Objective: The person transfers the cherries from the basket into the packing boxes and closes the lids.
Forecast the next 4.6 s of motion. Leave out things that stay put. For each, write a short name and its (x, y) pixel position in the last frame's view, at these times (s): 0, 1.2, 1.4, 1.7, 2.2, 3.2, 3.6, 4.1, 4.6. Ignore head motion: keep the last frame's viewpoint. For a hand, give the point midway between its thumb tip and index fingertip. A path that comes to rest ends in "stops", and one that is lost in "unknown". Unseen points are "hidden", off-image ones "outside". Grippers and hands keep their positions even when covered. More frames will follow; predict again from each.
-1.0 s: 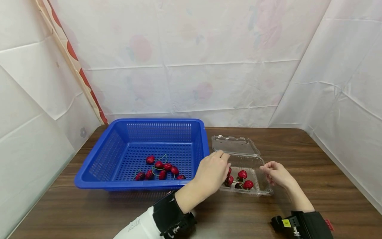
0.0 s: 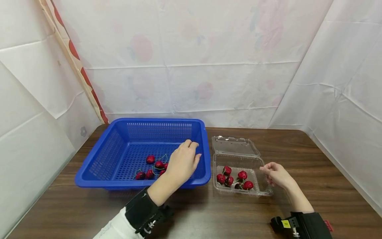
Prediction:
pair of red cherries: (164, 170) (164, 170) (164, 170) (164, 170) (165, 171) (168, 173) (170, 171) (170, 167) (176, 163)
left hand: (195, 151) (158, 166) (154, 169) (154, 172) (154, 172) (152, 168) (153, 167) (153, 167) (161, 162)

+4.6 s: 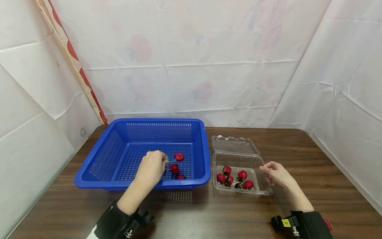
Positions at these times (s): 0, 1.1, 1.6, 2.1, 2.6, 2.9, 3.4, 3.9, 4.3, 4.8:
pair of red cherries: (175, 163) (197, 158) (210, 160) (221, 162) (231, 165) (236, 166) (245, 171) (249, 172) (251, 174) (253, 174)
left hand: (161, 162) (182, 161) (195, 162) (206, 164) (217, 167) (222, 168) (229, 172) (232, 176) (235, 178) (239, 180)

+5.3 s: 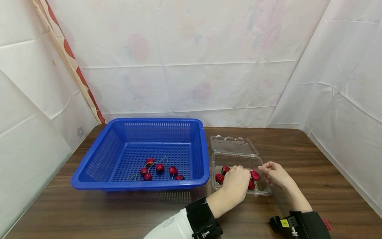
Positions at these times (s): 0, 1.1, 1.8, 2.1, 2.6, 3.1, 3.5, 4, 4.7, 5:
left hand: (240, 181) (240, 180) (238, 174) (233, 170) (217, 160) (203, 154) (189, 154) (179, 159) (174, 171) (173, 174)

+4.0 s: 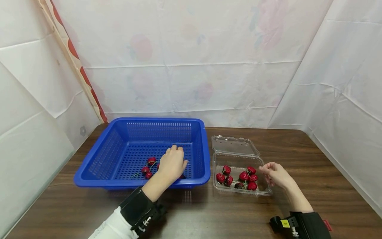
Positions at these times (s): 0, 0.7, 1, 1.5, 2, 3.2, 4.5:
pair of red cherries: (182, 177) (182, 177) (182, 177) (179, 175) (179, 175) (179, 173) (180, 166)
left hand: (180, 158) (175, 171) (174, 173) (172, 173) (172, 174) (174, 175) (172, 160)

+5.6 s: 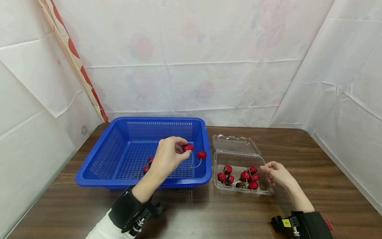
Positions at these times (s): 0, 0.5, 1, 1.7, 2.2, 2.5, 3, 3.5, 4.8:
pair of red cherries: (195, 152) (206, 152) (219, 156) (234, 166) (237, 167) (237, 166) (239, 171) stops
left hand: (184, 150) (196, 151) (209, 154) (225, 163) (229, 163) (229, 164) (229, 170) (231, 172) (228, 171)

